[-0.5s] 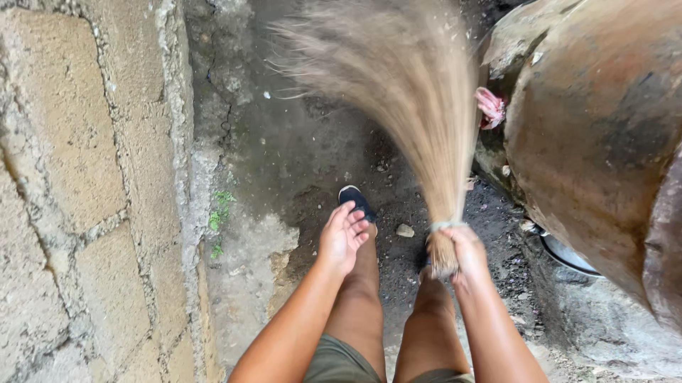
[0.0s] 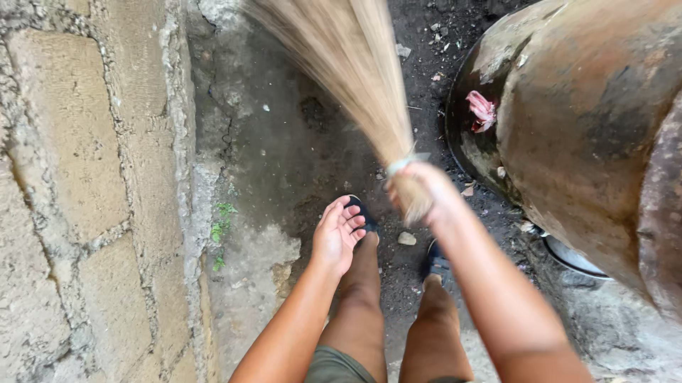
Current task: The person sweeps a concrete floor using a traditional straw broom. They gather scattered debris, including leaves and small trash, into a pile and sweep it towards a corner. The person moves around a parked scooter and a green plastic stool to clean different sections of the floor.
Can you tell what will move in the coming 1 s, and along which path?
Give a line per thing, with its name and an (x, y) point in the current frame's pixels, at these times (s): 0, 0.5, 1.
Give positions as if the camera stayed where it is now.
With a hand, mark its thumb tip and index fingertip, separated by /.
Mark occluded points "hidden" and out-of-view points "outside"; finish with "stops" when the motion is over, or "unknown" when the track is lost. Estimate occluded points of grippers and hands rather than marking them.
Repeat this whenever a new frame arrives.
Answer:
straw broom: (364, 85) (339, 82) (436, 105)
left hand: (338, 202)/(347, 196) (323, 198)/(330, 191) (319, 220)/(326, 211)
right hand: (405, 170)/(393, 169) (336, 157)/(335, 136) (375, 204)/(377, 189)

